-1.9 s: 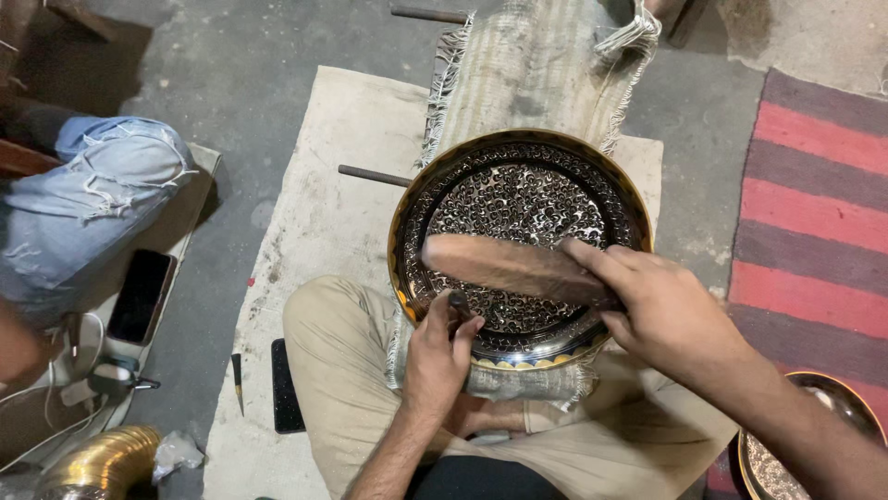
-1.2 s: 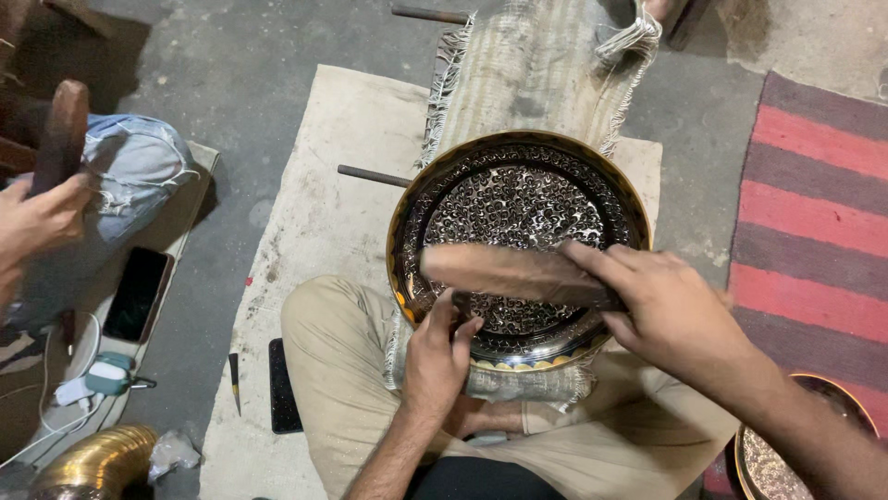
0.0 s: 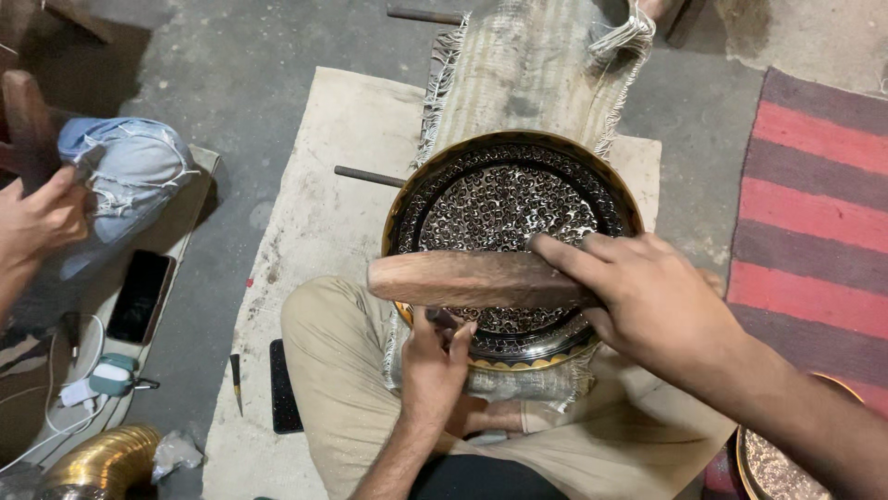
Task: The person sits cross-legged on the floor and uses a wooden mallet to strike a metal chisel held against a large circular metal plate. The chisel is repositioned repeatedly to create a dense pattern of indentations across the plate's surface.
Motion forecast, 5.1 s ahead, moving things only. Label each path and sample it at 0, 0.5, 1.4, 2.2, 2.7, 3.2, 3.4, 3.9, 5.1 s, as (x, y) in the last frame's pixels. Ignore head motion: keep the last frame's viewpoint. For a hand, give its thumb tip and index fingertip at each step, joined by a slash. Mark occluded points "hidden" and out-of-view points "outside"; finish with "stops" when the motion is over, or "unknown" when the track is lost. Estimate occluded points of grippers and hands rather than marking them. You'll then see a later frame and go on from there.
wooden mallet: (555, 281) (623, 280) (629, 401) (595, 406) (630, 417) (617, 414) (616, 406) (612, 405) (598, 404)
metal chisel: (444, 322) (456, 291) (522, 327) (520, 332) stops
left hand: (470, 328)/(439, 307) (472, 324)/(459, 288) (499, 349)/(527, 319) (501, 352)/(529, 325) (497, 352)/(525, 327) (498, 346)/(524, 324) (503, 347)/(526, 321) (500, 347)/(523, 321) (500, 348)/(527, 328)
right hand: (590, 310)/(533, 233) (620, 314)/(635, 257) (597, 417)/(626, 382) (581, 432)/(617, 378) (594, 423)/(634, 387) (600, 437)/(638, 392) (607, 444)/(645, 388) (588, 421)/(631, 381) (596, 440)/(623, 389)

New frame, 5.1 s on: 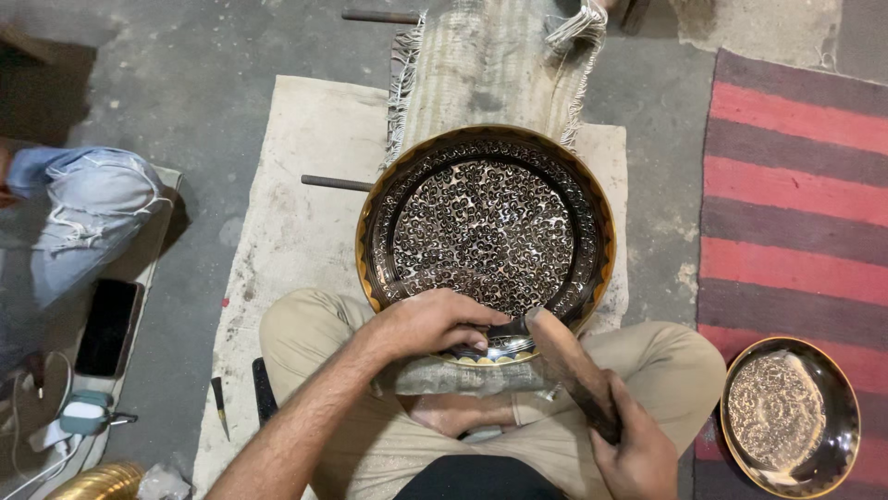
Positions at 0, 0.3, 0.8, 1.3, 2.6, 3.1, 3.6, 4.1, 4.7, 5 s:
wooden mallet: (587, 389) (625, 402) (600, 374) (569, 308) (563, 267) (539, 262) (542, 254) (595, 255) (547, 227) (577, 255)
metal chisel: (506, 329) (507, 331) (491, 303) (429, 308) (435, 317) (438, 307) (442, 305) (429, 309) (441, 312) (442, 315)
left hand: (487, 343)/(512, 321) (487, 345)/(513, 320) (486, 327)/(498, 292) (452, 326)/(428, 298) (458, 315)/(434, 302) (455, 318)/(432, 292) (456, 320)/(435, 290) (453, 322)/(429, 303) (463, 323)/(441, 297) (467, 322)/(444, 304)
right hand: (588, 424)/(610, 372) (593, 404)/(625, 384) (594, 412)/(622, 358) (559, 348)/(591, 295) (593, 289)/(524, 238) (585, 285)/(529, 224) (580, 286)/(539, 211) (609, 275)/(547, 230) (571, 269)/(553, 186) (600, 274)/(532, 228)

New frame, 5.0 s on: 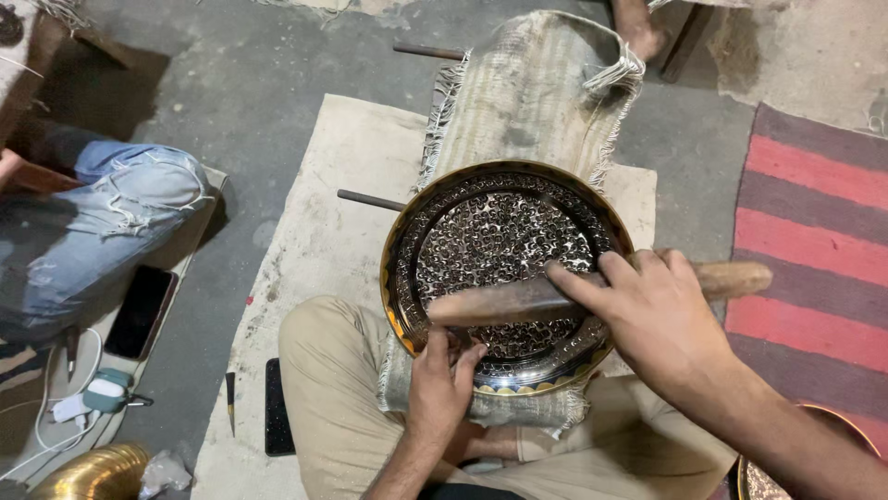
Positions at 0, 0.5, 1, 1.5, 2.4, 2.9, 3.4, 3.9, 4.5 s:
wooden mallet: (597, 293) (572, 304) (550, 292) (589, 296) (615, 320) (623, 417) (608, 417) (614, 437) (608, 440)
metal chisel: (455, 337) (458, 342) (461, 332) (465, 331) (443, 332) (521, 350) (528, 359) stops
left hand: (479, 347)/(457, 327) (475, 345)/(461, 335) (476, 348)/(463, 316) (480, 349)/(464, 318) (474, 340)/(452, 318) (503, 374)/(527, 342) (508, 375)/(537, 352) (507, 378)/(537, 355) (504, 379)/(534, 360)
right hand: (619, 315)/(554, 262) (602, 320)/(540, 266) (589, 328)/(553, 252) (618, 314)/(561, 258) (648, 347)/(609, 281) (596, 463)/(632, 405) (596, 462)/(629, 404) (591, 467)/(635, 413) (592, 473)/(632, 421)

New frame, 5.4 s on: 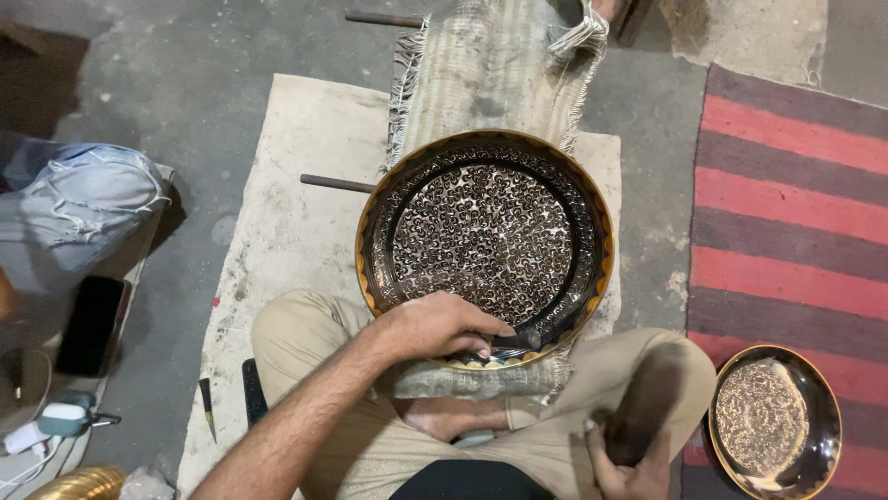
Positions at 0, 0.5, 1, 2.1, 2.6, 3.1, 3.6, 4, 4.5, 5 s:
wooden mallet: (641, 417) (606, 382) (618, 382) (624, 398) (630, 402) (596, 387) (609, 371) (633, 386) (605, 385) (599, 379)
right hand: (595, 421)/(651, 385) (589, 421)/(625, 367) (584, 405)/(612, 369) (592, 414)/(624, 371) (601, 411)/(636, 380) (596, 425)/(624, 375) (599, 405)/(625, 354) (601, 408)/(627, 373) (603, 420)/(627, 372) (619, 426)/(629, 373)

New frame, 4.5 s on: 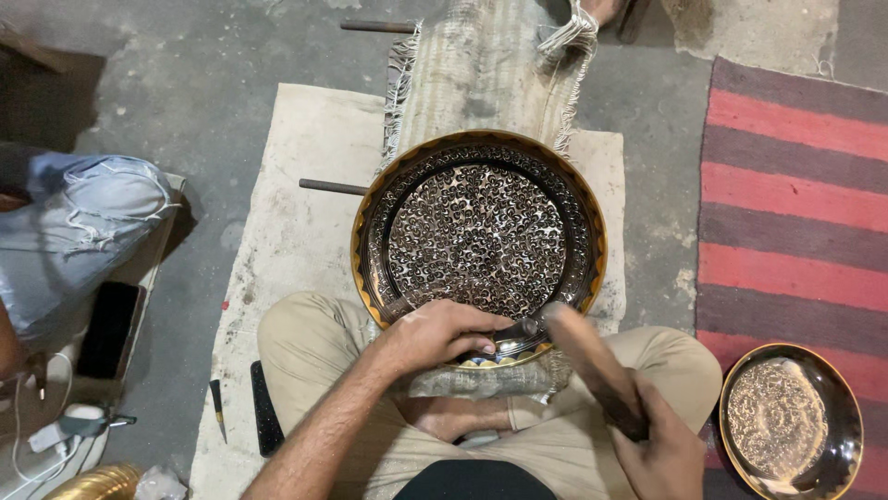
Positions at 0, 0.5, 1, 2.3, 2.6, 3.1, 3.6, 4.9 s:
wooden mallet: (610, 385) (605, 379) (608, 369) (536, 258) (549, 270) (567, 266) (589, 261) (618, 335)
metal chisel: (509, 331) (511, 330) (508, 325) (444, 315) (444, 315) (444, 317) (446, 319) (512, 315)
left hand: (494, 349)/(517, 323) (495, 346)/(515, 322) (497, 342)/(512, 313) (466, 327)/(441, 302) (463, 326)/(445, 309) (463, 323)/(450, 311) (467, 325)/(448, 303) (503, 339)/(517, 306)
right hand: (609, 421)/(633, 371) (626, 427)/(636, 373) (625, 412)/(638, 352) (581, 286)/(542, 222) (587, 291)/(533, 235) (588, 281)/(530, 235) (603, 265)/(550, 229) (605, 377)/(634, 336)

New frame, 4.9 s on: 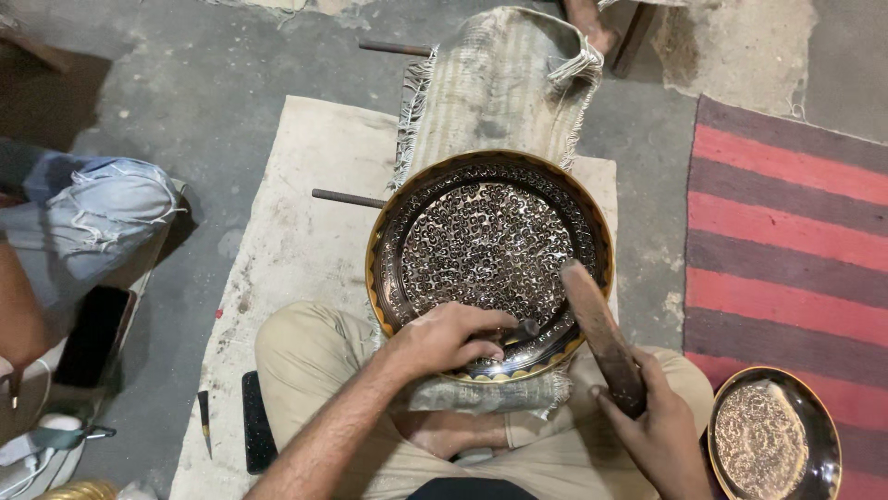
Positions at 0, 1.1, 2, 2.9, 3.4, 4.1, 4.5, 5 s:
wooden mallet: (612, 354) (621, 375) (633, 396) (650, 399) (609, 387) (596, 386) (606, 393) (586, 401)
right hand: (599, 396)/(627, 356) (600, 407)/(631, 356) (618, 440)/(657, 382) (606, 416)/(646, 379) (591, 420)/(625, 369) (592, 424)/(617, 368) (594, 430)/(624, 375) (599, 444)/(609, 385)

